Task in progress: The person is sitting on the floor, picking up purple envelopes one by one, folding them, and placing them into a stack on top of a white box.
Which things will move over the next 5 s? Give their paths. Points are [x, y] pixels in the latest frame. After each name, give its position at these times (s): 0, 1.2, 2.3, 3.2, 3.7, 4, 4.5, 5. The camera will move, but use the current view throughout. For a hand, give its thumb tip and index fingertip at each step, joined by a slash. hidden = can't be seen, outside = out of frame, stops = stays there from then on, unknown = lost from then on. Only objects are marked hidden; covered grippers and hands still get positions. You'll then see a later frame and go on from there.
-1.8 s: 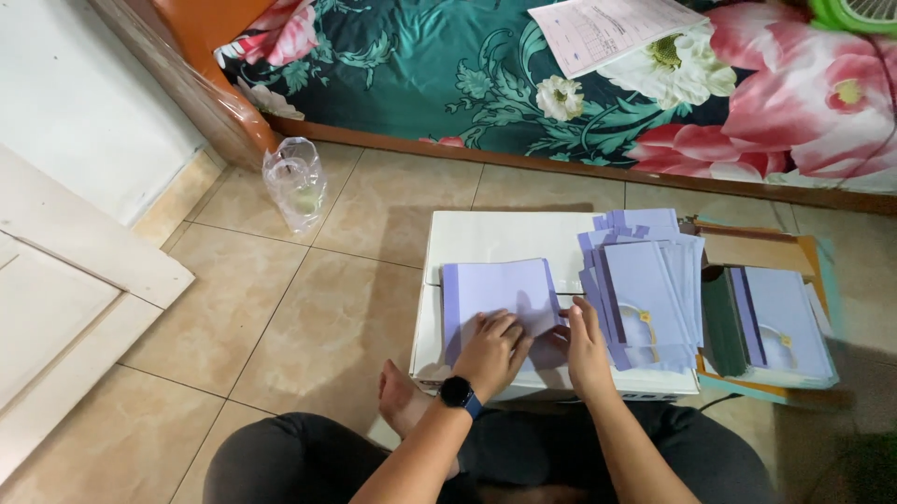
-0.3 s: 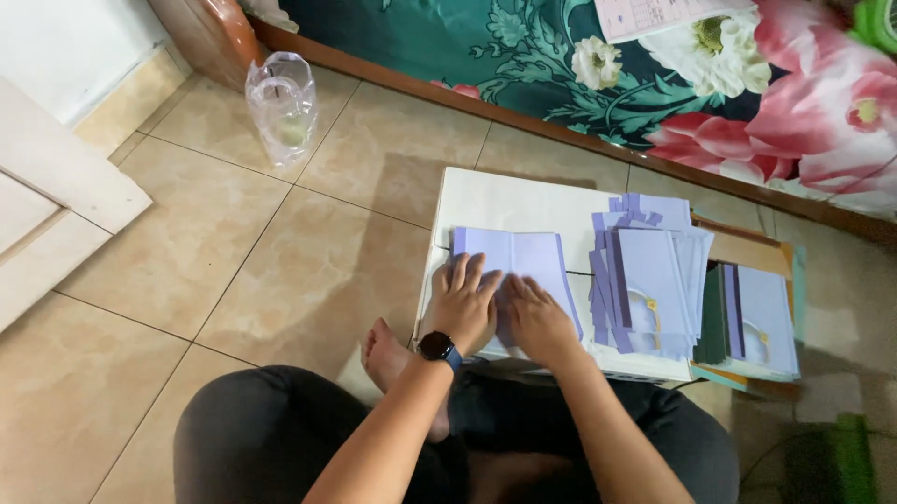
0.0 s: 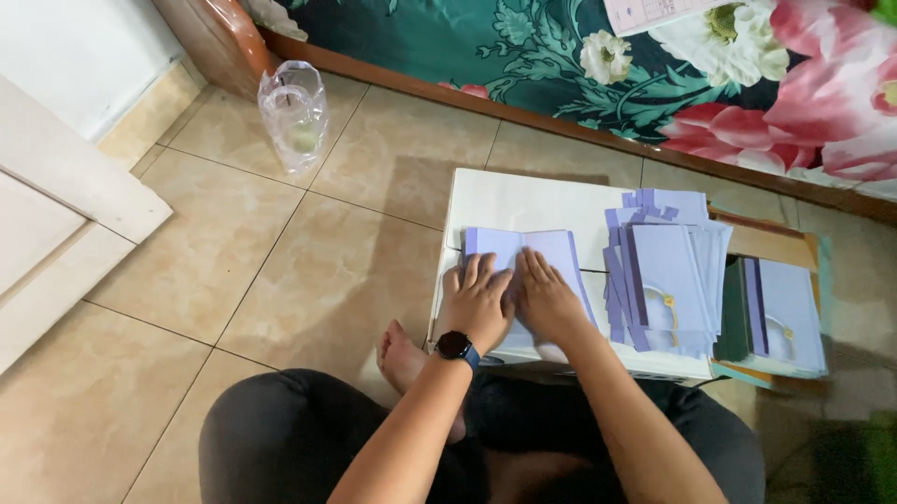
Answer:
purple envelope with ring print: [493, 280] [561, 273] [633, 285] stops
purple envelope with ring print: [554, 262] [554, 262] [554, 262] [554, 262] [554, 262] [554, 262] [562, 283] [572, 282]
left hand: [507, 297]/[508, 278] [585, 292]/[565, 271] [557, 313]/[542, 282] [556, 313]/[543, 280] [556, 312]/[542, 281] [556, 312]/[543, 281] [554, 311]/[541, 273] [547, 309]/[537, 275]
right hand: [518, 293]/[521, 259] [606, 301]/[618, 280] [573, 306]/[594, 287] [572, 310]/[590, 290] [569, 311]/[589, 291] [569, 312]/[589, 291] [569, 312]/[592, 290] [592, 302]/[598, 277]

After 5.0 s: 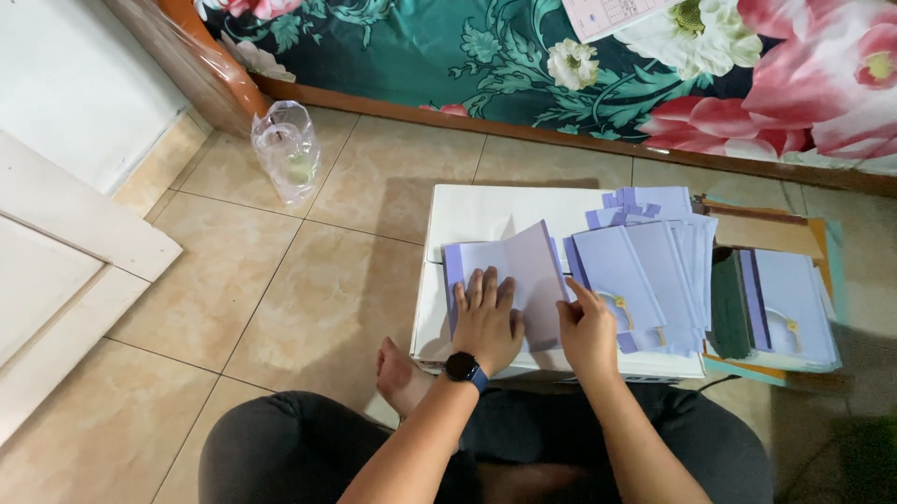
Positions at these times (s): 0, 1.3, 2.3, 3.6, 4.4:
purple envelope with ring print: [510, 286] [476, 289] [471, 291] [625, 274] [636, 291]
left hand: [517, 315]/[509, 282] [495, 297]/[468, 249] [482, 301]/[482, 270] [523, 307]/[511, 279] [525, 320]/[518, 285]
right hand: [563, 305]/[568, 280] [503, 336]/[500, 316] [505, 341]/[521, 349] [652, 291]/[667, 270] [558, 312]/[574, 286]

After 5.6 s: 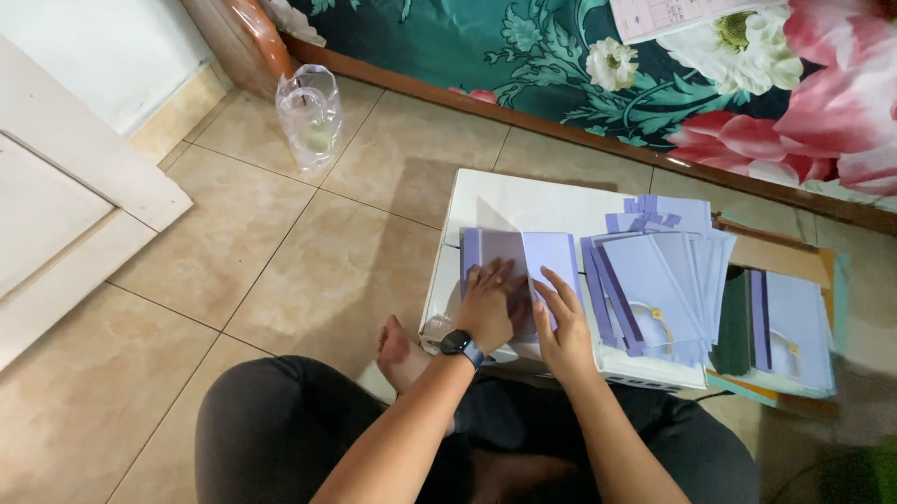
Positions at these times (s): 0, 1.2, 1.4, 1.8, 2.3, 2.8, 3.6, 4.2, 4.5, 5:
left hand: [523, 305]/[522, 282] [501, 292]/[488, 239] [520, 296]/[534, 264] [519, 303]/[523, 269] [518, 303]/[523, 269] [518, 303]/[522, 269] [517, 303]/[522, 269] [518, 301]/[523, 268] [518, 303]/[521, 269] [512, 299]/[507, 265]
right hand: [537, 304]/[530, 283] [525, 329]/[520, 305] [523, 328]/[523, 302] [523, 328]/[527, 294] [524, 325]/[528, 293] [526, 326]/[529, 295] [524, 326]/[528, 294] [524, 325]/[528, 292] [525, 326]/[524, 297] [514, 286]/[508, 262]

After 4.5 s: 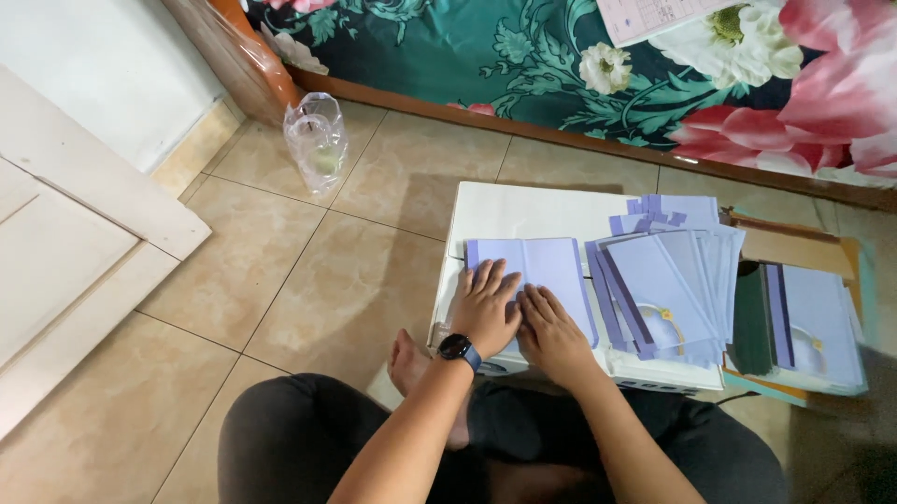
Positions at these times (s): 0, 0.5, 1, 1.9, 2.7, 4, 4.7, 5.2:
purple envelope with ring print: [500, 290] [495, 289] [499, 291] [504, 291] [661, 290] [644, 281] stops
purple envelope with ring print: [556, 276] [556, 276] [556, 276] [556, 276] [556, 276] [512, 274] [503, 286] [486, 286]
left hand: [517, 307]/[519, 273] [511, 304]/[505, 271] [506, 300]/[505, 268] [520, 343]/[522, 309] [554, 333]/[552, 295] [530, 287]/[521, 293] [511, 302]/[508, 271] [504, 299]/[499, 265]
right hand: [524, 330]/[523, 302] [513, 291]/[507, 267] [528, 355]/[530, 326] [545, 306]/[548, 285] [685, 307]/[696, 297] [528, 314]/[536, 301] [523, 336]/[522, 318] [510, 279]/[516, 245]

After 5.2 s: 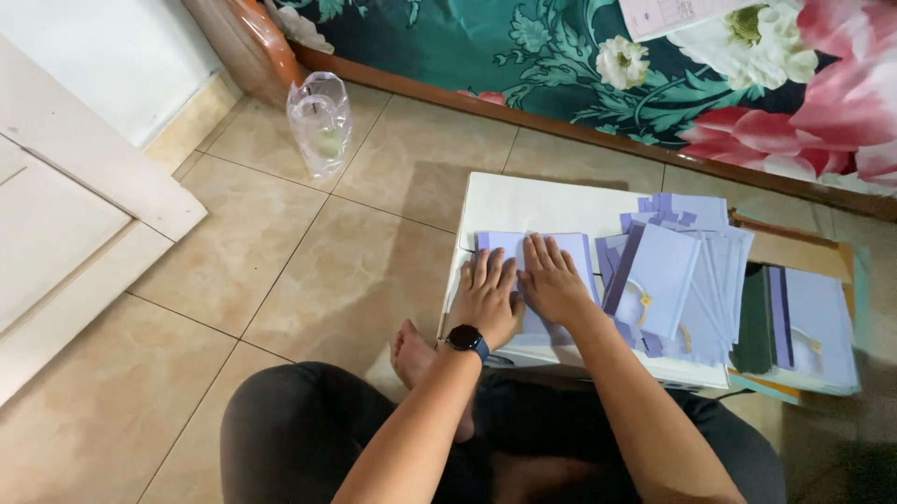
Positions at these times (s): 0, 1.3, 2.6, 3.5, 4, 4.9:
purple envelope with ring print: [503, 283] [537, 278] [655, 293] stops
purple envelope with ring print: [570, 267] [570, 267] [562, 284] [557, 281] [557, 281] [526, 275]
left hand: [519, 295]/[514, 261] [564, 354]/[541, 284] [554, 324]/[549, 294] [551, 321]/[547, 298] [548, 326]/[545, 301] [532, 295]/[518, 257]
right hand: [523, 276]/[530, 242] [546, 314]/[541, 294] [596, 302]/[600, 279] [592, 302]/[600, 278] [581, 305]/[594, 270] [598, 305]/[587, 278]

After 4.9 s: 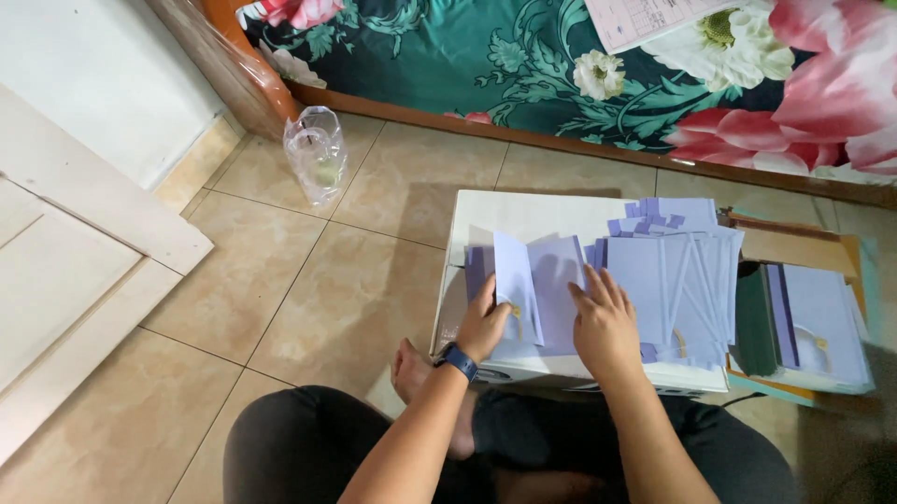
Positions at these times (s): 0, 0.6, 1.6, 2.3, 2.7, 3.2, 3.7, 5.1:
purple envelope with ring print: [513, 288] [504, 294] [497, 300] [506, 296] [506, 293] [546, 290] [672, 297] [668, 294]
purple envelope with ring print: [558, 290] [558, 290] [558, 290] [558, 290] [558, 290] [558, 290] [558, 290] [504, 290]
left hand: [517, 308]/[504, 271] [521, 320]/[522, 283] [509, 317]/[504, 283] [516, 315]/[512, 284] [496, 302]/[469, 278] [522, 302]/[507, 275] [554, 329]/[542, 298] [515, 321]/[519, 294]
right hand: [583, 314]/[571, 288] [530, 325]/[525, 300] [528, 357]/[526, 329] [531, 339]/[531, 299] [524, 337]/[525, 303] [573, 312]/[578, 287] [664, 297]/[677, 275] [534, 334]/[526, 324]

